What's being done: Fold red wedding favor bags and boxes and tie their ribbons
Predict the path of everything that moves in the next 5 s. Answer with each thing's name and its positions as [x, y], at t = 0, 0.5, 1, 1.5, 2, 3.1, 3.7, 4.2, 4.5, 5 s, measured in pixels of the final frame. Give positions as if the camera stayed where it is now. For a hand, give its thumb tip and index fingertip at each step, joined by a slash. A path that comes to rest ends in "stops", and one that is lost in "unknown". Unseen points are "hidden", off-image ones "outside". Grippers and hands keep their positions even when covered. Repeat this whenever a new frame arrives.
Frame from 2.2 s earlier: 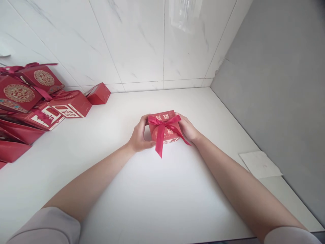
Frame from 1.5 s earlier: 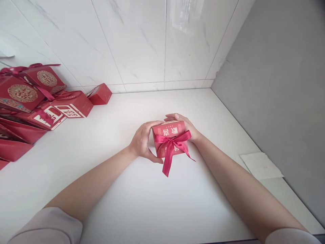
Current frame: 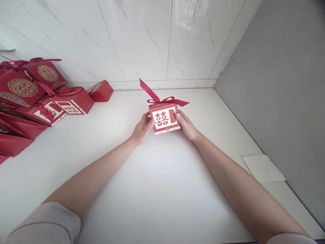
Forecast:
red wedding favor box with ribbon bow: [165, 118] [165, 118] [165, 118] [164, 117] [163, 117] [163, 116] [164, 117] [174, 146] [162, 130] [166, 117]
left hand: [154, 119]/[153, 113] [155, 119]/[154, 113] [154, 118]/[154, 113] [154, 117]/[154, 112] [152, 118]/[153, 113] [152, 117]/[154, 113] [152, 117]/[154, 113] [161, 163]/[163, 129] [145, 125]/[159, 122] [148, 113]/[155, 113]
right hand: [174, 112]/[168, 110] [175, 112]/[169, 110] [176, 111]/[169, 110] [175, 111]/[169, 109] [175, 111]/[169, 109] [174, 110]/[169, 109] [175, 111]/[169, 109] [168, 118]/[165, 119] [184, 107]/[162, 114] [177, 110]/[163, 112]

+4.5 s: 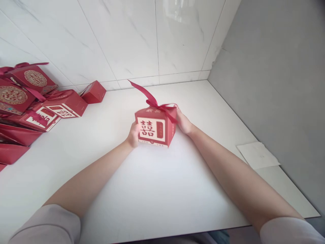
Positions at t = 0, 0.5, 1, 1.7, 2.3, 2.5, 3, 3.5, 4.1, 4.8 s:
red wedding favor box with ribbon bow: [156, 127] [159, 114] [152, 115] [154, 116] [152, 115] [161, 112] [153, 113] stops
left hand: [137, 123]/[152, 119] [140, 111]/[148, 110] [141, 113]/[149, 106] [139, 112]/[149, 108] [137, 112]/[149, 106] [152, 125]/[151, 108] [139, 112]/[148, 117] [139, 112]/[149, 115] stops
right hand: [175, 101]/[154, 111] [168, 105]/[156, 108] [165, 109]/[159, 102] [166, 108]/[161, 104] [164, 114]/[158, 102] [172, 102]/[156, 107] [163, 114]/[156, 107] stops

